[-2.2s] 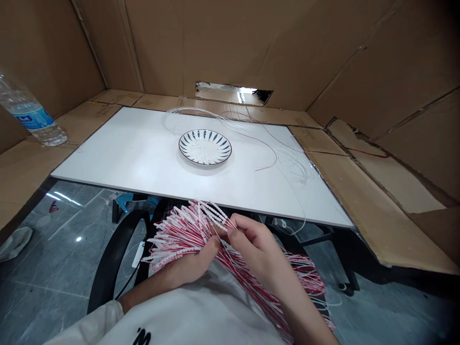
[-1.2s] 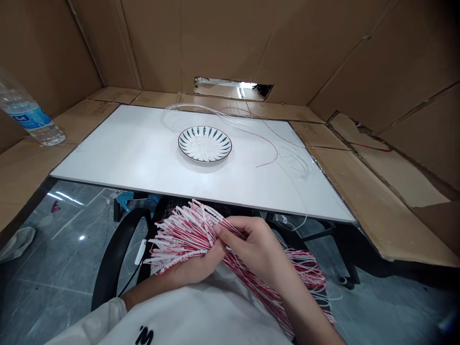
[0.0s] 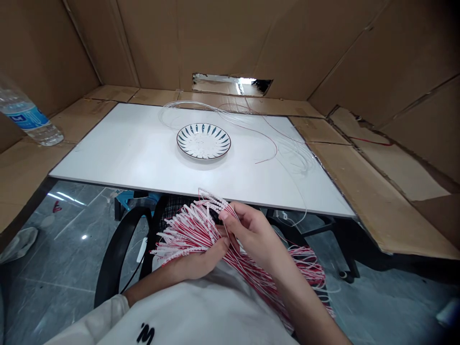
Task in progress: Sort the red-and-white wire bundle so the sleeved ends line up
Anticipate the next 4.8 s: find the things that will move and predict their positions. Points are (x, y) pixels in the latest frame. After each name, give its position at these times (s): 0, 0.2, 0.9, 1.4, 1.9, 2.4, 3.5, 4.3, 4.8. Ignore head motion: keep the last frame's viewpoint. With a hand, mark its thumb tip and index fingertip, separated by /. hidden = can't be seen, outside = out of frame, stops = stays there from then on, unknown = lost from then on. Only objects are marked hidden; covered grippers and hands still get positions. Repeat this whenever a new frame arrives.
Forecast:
left hand: (229, 237)/(242, 248) (229, 237)/(242, 253) (227, 235)/(237, 241) (229, 236)/(234, 247) (229, 236)/(241, 244) (230, 228)/(245, 242) (223, 224)/(232, 227) (232, 235)/(236, 257) (234, 235)/(238, 253)
right hand: (219, 211)/(228, 228) (226, 206)/(229, 222) (212, 221)/(227, 241) (213, 223)/(227, 241) (221, 215)/(230, 234) (224, 211)/(232, 228) (223, 225)/(229, 234) (227, 205)/(234, 226) (222, 206)/(230, 224)

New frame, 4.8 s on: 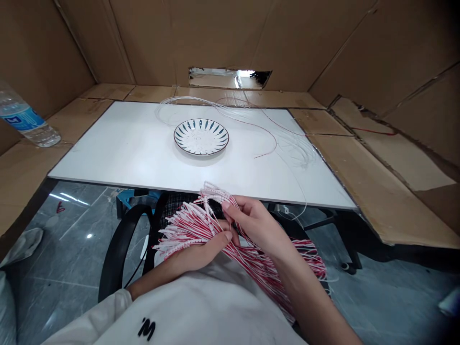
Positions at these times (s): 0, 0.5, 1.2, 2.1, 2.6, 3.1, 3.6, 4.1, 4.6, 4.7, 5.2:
left hand: (232, 230)/(237, 248) (229, 230)/(237, 251) (231, 230)/(241, 245) (230, 227)/(241, 244) (231, 228)/(244, 240) unknown
right hand: (220, 202)/(228, 219) (222, 204)/(227, 215) (223, 202)/(229, 219) (220, 213)/(229, 230) (222, 207)/(228, 221) (212, 219)/(216, 229) (215, 208)/(225, 222) (228, 208)/(226, 213) (222, 210)/(223, 221) (220, 211)/(220, 221) (226, 204)/(231, 216)

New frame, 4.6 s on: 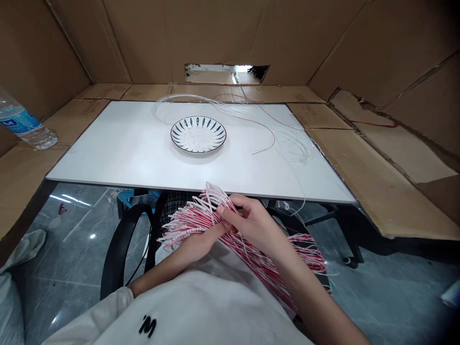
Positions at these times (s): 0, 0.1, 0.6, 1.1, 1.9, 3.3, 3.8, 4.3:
left hand: (228, 217)/(235, 219) (229, 218)/(236, 221) (227, 222)/(227, 233) (227, 216)/(232, 238) (231, 226)/(238, 225) (231, 223)/(237, 224) stops
right hand: (219, 207)/(220, 218) (217, 208)/(217, 219) (223, 202)/(228, 213) (236, 188)/(243, 202) (217, 217)/(225, 226) (223, 219)/(231, 225) (226, 221)/(231, 227) (222, 218)/(230, 227)

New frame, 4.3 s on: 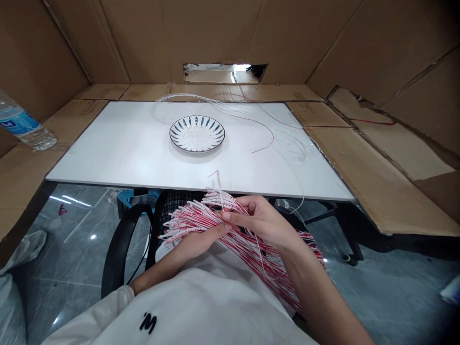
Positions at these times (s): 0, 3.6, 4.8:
red-and-white wire bundle: (209, 220) (214, 231) (214, 232)
left hand: (229, 221)/(235, 222) (237, 236)/(243, 239) (237, 240)/(242, 245)
right hand: (221, 217)/(229, 225) (224, 199)/(233, 216) (214, 219)/(227, 231)

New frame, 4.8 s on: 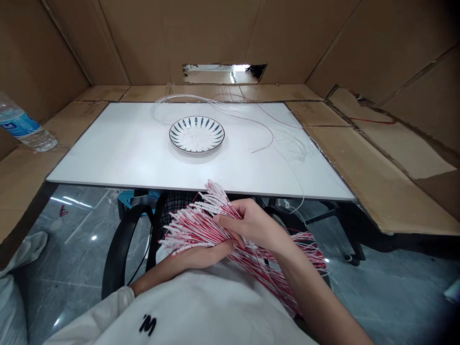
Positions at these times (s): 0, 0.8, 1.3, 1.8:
right hand: (214, 219)/(227, 231) (218, 227)/(227, 231) (220, 210)/(225, 216) (230, 198)/(235, 209)

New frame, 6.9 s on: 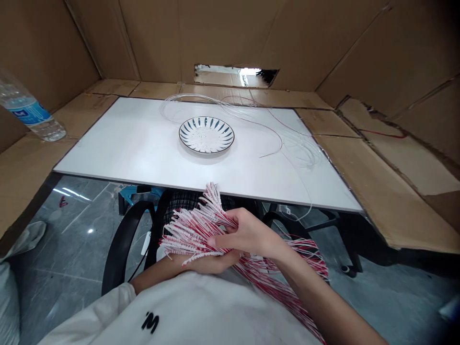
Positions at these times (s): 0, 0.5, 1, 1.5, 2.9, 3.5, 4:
red-and-white wire bundle: (209, 231) (215, 222) (226, 212) (227, 229) (221, 227) (223, 227) (227, 226)
right hand: (208, 245)/(218, 241) (213, 236)/(220, 234) (222, 216)/(231, 221) (240, 195)/(236, 203) (227, 213)/(232, 221) (228, 214)/(238, 225) (234, 209)/(241, 227)

